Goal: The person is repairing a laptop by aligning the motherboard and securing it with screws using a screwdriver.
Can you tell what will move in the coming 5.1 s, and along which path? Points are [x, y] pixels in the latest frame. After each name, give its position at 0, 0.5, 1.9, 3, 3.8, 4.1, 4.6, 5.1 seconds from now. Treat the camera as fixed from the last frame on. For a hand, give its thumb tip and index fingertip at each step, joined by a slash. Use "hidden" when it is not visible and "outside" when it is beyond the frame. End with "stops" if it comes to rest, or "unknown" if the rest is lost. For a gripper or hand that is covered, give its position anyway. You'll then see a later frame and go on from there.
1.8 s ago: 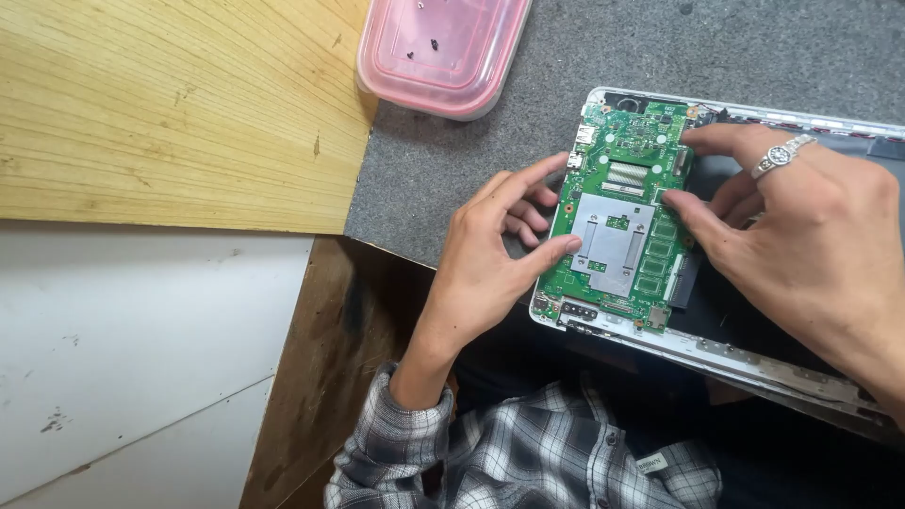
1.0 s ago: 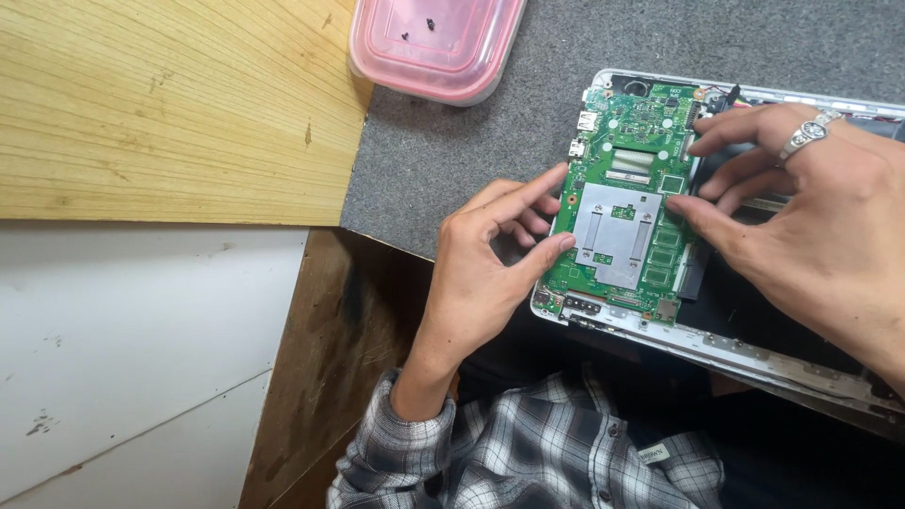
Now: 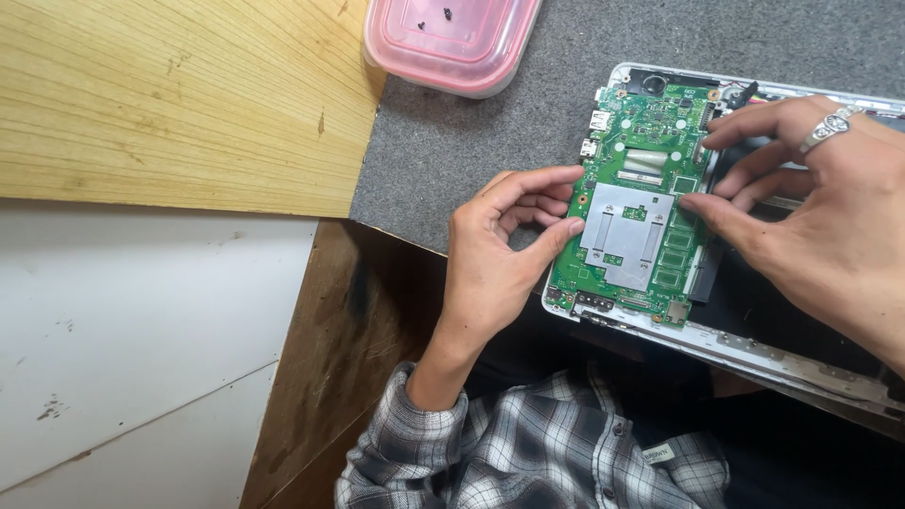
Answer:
left hand: [584, 224]/[578, 172] [583, 224]/[570, 163] [605, 267]/[597, 197] [602, 269]/[603, 218] [592, 257]/[596, 206] [577, 244]/[585, 180] [567, 269]/[583, 198] [570, 269]/[597, 233]
right hand: [680, 197]/[706, 140] [674, 201]/[714, 151] [724, 280]/[670, 236] [712, 284]/[697, 284] [725, 282]/[702, 276] [746, 290]/[743, 224] [675, 335]/[710, 206] [686, 337]/[733, 247]

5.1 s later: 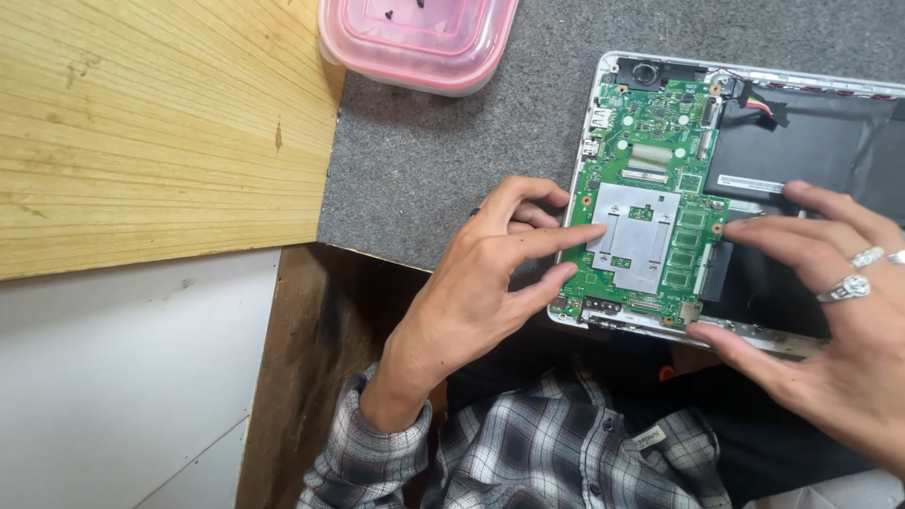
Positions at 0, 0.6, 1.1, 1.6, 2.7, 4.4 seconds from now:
left hand: [575, 270]/[604, 229] [576, 268]/[603, 225] [581, 280]/[602, 226] [580, 274]/[599, 211] [631, 243]/[595, 220] [659, 337]/[731, 175]
right hand: [695, 325]/[736, 231] [708, 294]/[747, 271] [708, 293]/[743, 276] [710, 292]/[758, 315] [707, 296]/[738, 283] outside

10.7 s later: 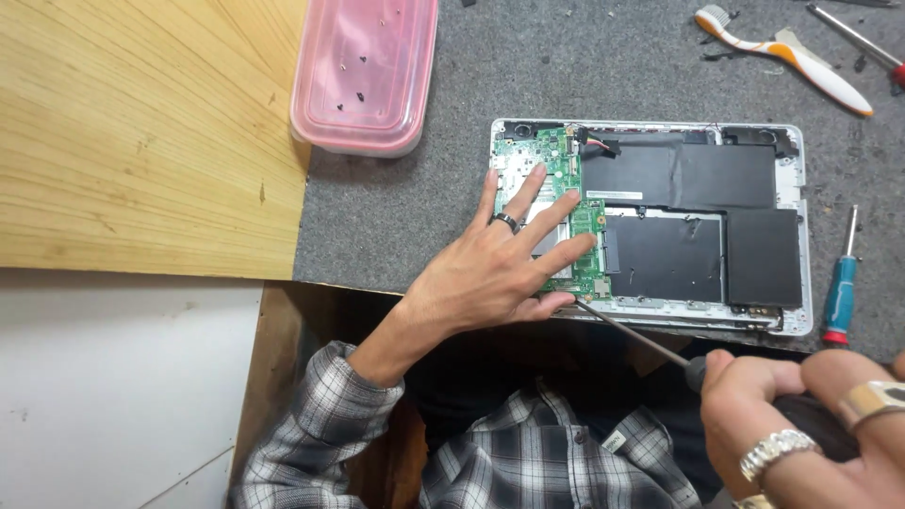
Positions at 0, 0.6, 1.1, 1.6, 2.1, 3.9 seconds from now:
long black-handled screwdriver: [693, 370] [706, 351] [702, 387] [717, 348] [721, 333] outside
right hand: [728, 349]/[785, 420] [696, 373]/[750, 363] [713, 394]/[745, 440] [693, 321]/[786, 400] [727, 340]/[797, 370] outside

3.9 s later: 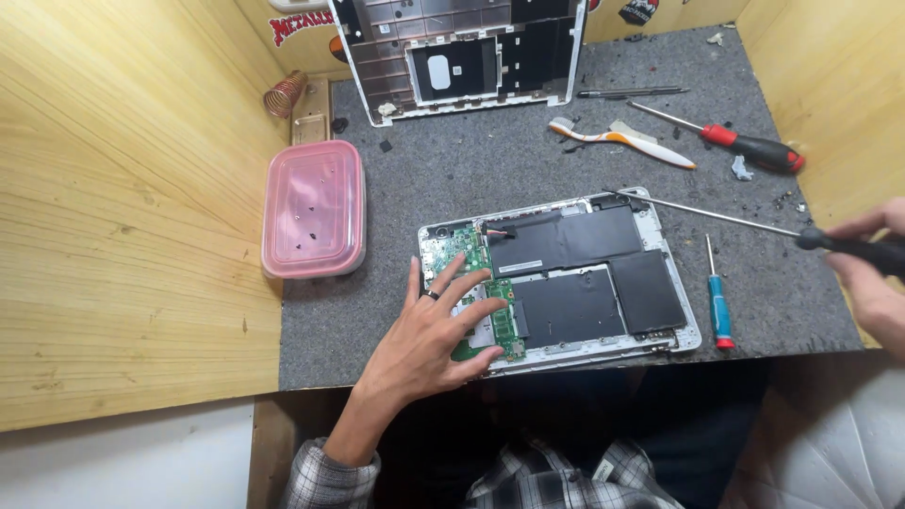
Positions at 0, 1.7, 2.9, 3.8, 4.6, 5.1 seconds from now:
long black-handled screwdriver: [803, 238] [680, 220] [607, 294] [742, 207] [626, 192] [647, 195]
left hand: [500, 351]/[504, 306] [456, 316]/[464, 303] [497, 360]/[485, 343] [479, 323]/[482, 306] [415, 311]/[416, 296] [431, 289]/[415, 265]
right hand: [834, 253]/[837, 242] [688, 236]/[695, 226] [604, 305]/[614, 309] [733, 221]/[757, 220] [634, 208]/[648, 196] [650, 210]/[670, 198]

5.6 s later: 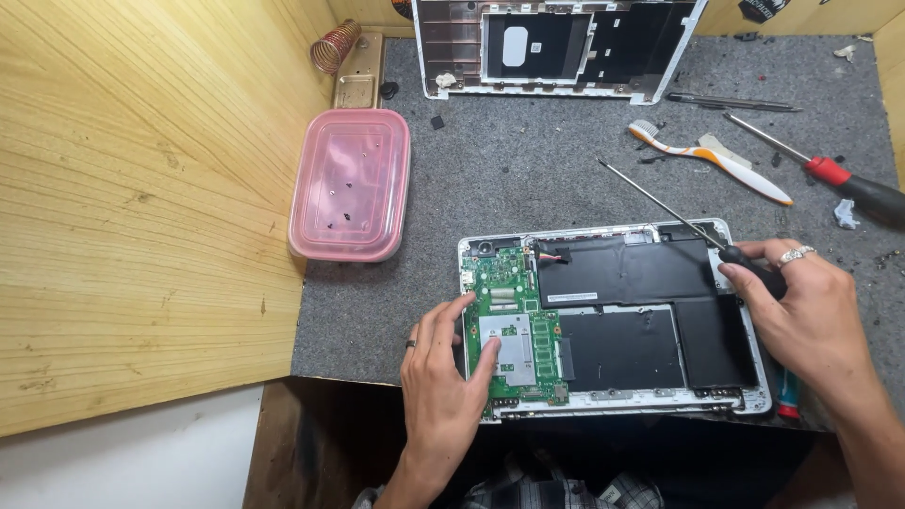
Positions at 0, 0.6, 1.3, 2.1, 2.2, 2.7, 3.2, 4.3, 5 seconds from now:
open white laptop chassis with battery: [608, 321] [609, 335] [608, 324] [605, 303] stops
long black-handled screwdriver: [721, 249] [717, 263] [725, 253] [723, 270] [731, 274] [729, 327] [744, 345] [740, 362] [734, 383]
left hand: [496, 341]/[471, 297] [469, 374]/[451, 348] [481, 389]/[463, 380] [466, 341]/[463, 324] [464, 334]/[461, 328] [523, 358]/[513, 349] [523, 363]/[521, 357] [534, 350]/[529, 350] [537, 360]/[530, 368]
right hand: [728, 268]/[738, 254] [728, 279]/[741, 262] [732, 265]/[751, 257] [731, 282]/[747, 271] [740, 286]/[754, 275] [748, 340]/[748, 316] [768, 360]/[763, 335] [772, 377]/[753, 350] [781, 400]/[747, 355]

